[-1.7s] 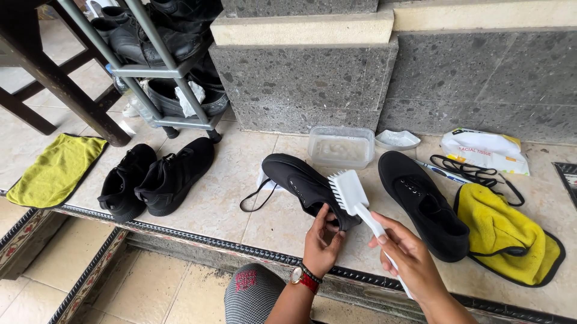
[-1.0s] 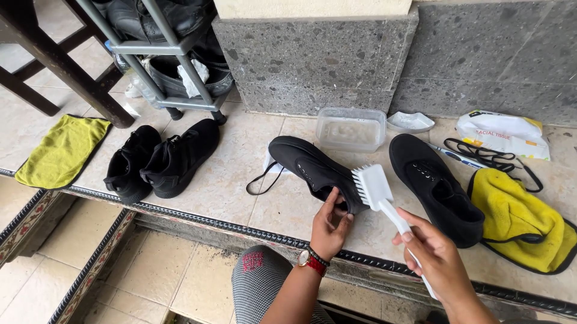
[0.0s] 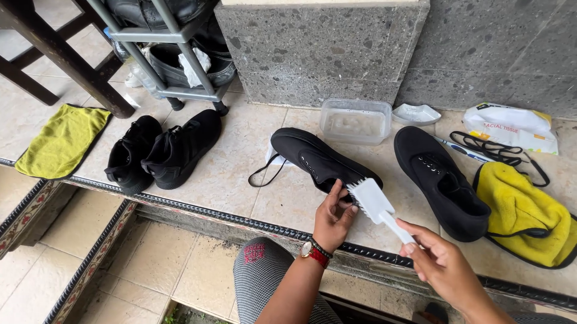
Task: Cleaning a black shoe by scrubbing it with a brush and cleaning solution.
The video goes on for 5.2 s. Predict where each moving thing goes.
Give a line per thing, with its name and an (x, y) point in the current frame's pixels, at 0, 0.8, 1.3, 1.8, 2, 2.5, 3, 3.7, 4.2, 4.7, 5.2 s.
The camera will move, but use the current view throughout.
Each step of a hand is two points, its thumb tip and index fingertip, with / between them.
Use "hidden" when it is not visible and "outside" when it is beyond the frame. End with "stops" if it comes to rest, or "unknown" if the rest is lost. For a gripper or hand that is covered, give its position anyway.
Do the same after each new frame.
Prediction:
white scrub brush: (386, 216) (392, 203) (392, 207) (400, 205) (372, 190) (419, 215) (394, 212) (380, 191) (364, 181) (373, 178) (366, 182)
right hand: (409, 251)/(399, 220) (417, 238)/(409, 207) (421, 238)/(408, 211) (429, 236)/(417, 209) (395, 222)/(387, 194) (444, 252)/(437, 222) (413, 247)/(408, 219) (403, 220)/(393, 195) (390, 203)/(376, 184) (400, 200)/(388, 179) (396, 201)/(382, 182)

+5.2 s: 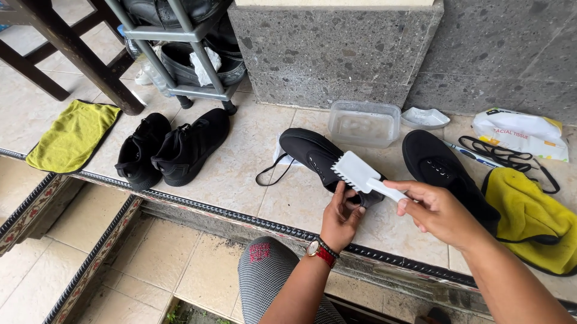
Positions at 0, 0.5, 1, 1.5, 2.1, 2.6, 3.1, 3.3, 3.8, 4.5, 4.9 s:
white scrub brush: (373, 183) (368, 181) (370, 174) (370, 180) (386, 201) (397, 198) (421, 211) (409, 203) (408, 195) (383, 131) (384, 133)
left hand: (361, 209)/(338, 180) (361, 209)/(340, 180) (360, 209)/(338, 178) (361, 209)/(339, 178) (360, 208)/(338, 179) (361, 207)/(339, 179) (362, 207)/(353, 186) (359, 202)/(352, 177) (354, 188)/(344, 168) (354, 201)/(355, 189) (354, 202)/(356, 189)
right hand: (403, 203)/(389, 183) (397, 200)/(383, 180) (398, 191)/(385, 173) (394, 201)/(382, 180) (405, 234)/(400, 207) (415, 228)/(411, 202) (440, 245)/(436, 218) (424, 238)/(422, 210) (424, 231)/(422, 204) (389, 141)/(385, 126) (390, 140)/(385, 127)

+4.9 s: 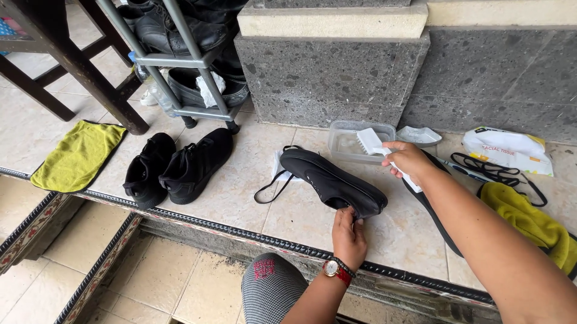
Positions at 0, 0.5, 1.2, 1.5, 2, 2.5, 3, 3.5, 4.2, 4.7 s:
white scrub brush: (382, 151) (382, 143) (386, 117) (387, 122) (404, 170) (408, 221) (413, 245) (414, 232) (421, 249) (410, 235)
black canvas shoe without laces: (334, 182) (332, 182) (333, 182) (333, 182) (332, 183) (336, 182) (343, 185) (343, 187) stops
left hand: (357, 219)/(358, 206) (357, 220)/(359, 208) (357, 220)/(360, 210) (358, 221)/(359, 209) (357, 220)/(358, 213) (361, 208)/(356, 186) (368, 210)/(357, 189) (370, 215)/(361, 192) (372, 210)/(359, 187) (382, 217)/(369, 191)
right hand: (388, 159)/(383, 146) (391, 157)/(384, 138) (396, 134)/(393, 119) (395, 139)/(391, 123) (420, 193)/(415, 172) (429, 256)/(422, 224) (430, 281)/(426, 249) (426, 270)/(428, 237) (435, 288)/(434, 255) (422, 277)/(424, 241)

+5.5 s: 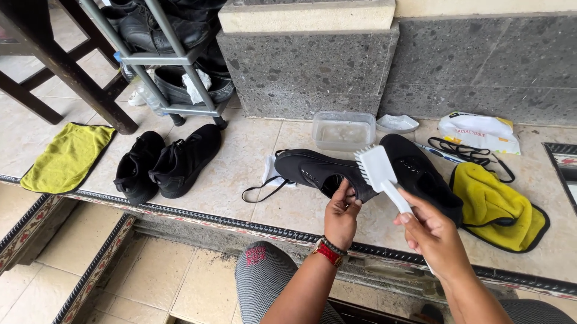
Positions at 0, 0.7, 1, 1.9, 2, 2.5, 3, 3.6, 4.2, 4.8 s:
white scrub brush: (389, 187) (372, 181) (381, 191) (366, 187) (373, 193) (387, 188) (388, 205) (381, 196) (386, 213) (384, 197)
left hand: (359, 202)/(347, 180) (358, 204)/(348, 182) (356, 203)/(345, 183) (354, 201)/(341, 180) (355, 199)/(342, 177) (353, 190)/(332, 168) (358, 196)/(339, 167) (359, 206)/(343, 168) (342, 169)/(342, 175) (348, 182)/(347, 186)
right hand: (403, 219)/(401, 189) (388, 211)/(386, 184) (399, 220)/(396, 193) (381, 216)/(378, 189) (389, 225)/(386, 196) (402, 223)/(400, 192) (402, 239)/(401, 210) (393, 231)/(393, 201) (401, 249)/(399, 219) (400, 232)/(399, 200)

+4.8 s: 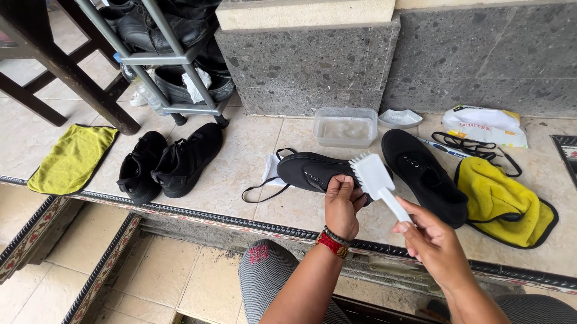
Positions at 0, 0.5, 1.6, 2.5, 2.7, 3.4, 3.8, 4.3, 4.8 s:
white scrub brush: (385, 193) (388, 195) (383, 186) (379, 177) (376, 181) (386, 177) (387, 178) (387, 176) (394, 176)
left hand: (348, 179)/(348, 183) (351, 181)/(351, 186) (353, 181)/(353, 184) (358, 182)/(360, 183) (357, 182)/(358, 183) (355, 178)/(354, 179) (356, 180)/(354, 180) (353, 174)/(352, 174) (352, 173)/(349, 172)
right hand: (402, 229)/(400, 197) (405, 227)/(402, 198) (401, 221)/(399, 191) (396, 204)/(393, 181) (394, 209)/(390, 187) (403, 208)/(400, 181) (404, 209)/(401, 181) (404, 212)/(402, 180) (410, 211)/(409, 180)

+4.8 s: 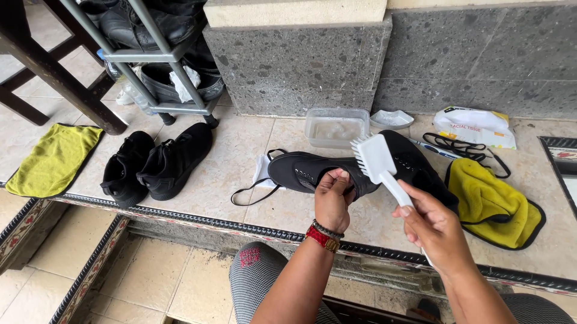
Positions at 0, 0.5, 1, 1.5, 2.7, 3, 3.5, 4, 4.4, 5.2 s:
white scrub brush: (387, 177) (396, 193) (378, 180) (388, 197) (381, 189) (387, 200) (381, 204) (383, 199) (392, 179) (354, 132)
black canvas shoe without laces: (321, 174) (320, 171) (316, 173) (316, 172) (315, 175) (310, 172) (312, 174) (310, 172) (308, 176) (318, 181)
left hand: (345, 174)/(342, 173) (337, 170)/(338, 167) (340, 169)/(337, 171) (335, 169)/(333, 167) (340, 171)/(335, 171) (328, 168)/(326, 167) (334, 169)/(331, 169) (325, 164)/(324, 166) (334, 171)/(333, 174) (366, 188)/(360, 189)
right hand: (403, 214)/(402, 182) (413, 228)/(410, 199) (394, 215)/(392, 184) (404, 233)/(402, 202) (394, 230)/(396, 198) (397, 237)/(401, 207) (395, 241)/(396, 211) (396, 235)/(397, 205) (404, 208)/(404, 184) (360, 136)/(358, 129)

